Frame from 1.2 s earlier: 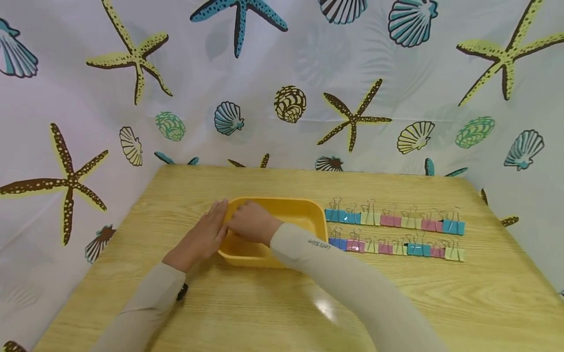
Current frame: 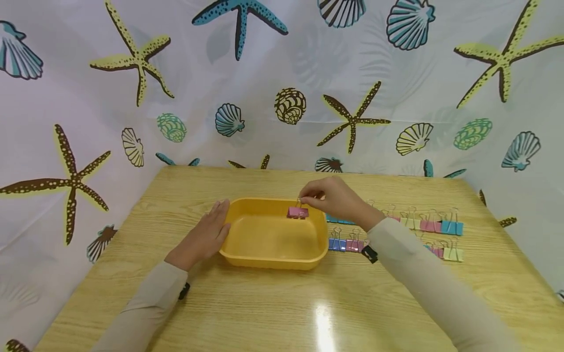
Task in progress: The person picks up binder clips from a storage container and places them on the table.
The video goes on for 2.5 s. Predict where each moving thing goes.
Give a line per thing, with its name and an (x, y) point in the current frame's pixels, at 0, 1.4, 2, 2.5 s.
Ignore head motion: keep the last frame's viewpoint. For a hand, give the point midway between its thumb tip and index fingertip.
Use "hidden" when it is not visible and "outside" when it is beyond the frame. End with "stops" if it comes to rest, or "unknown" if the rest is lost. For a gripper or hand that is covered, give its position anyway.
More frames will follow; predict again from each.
pink binder clip: (298, 212) (480, 258) (472, 255) hidden
right hand: (302, 200) (466, 236) (459, 235) unknown

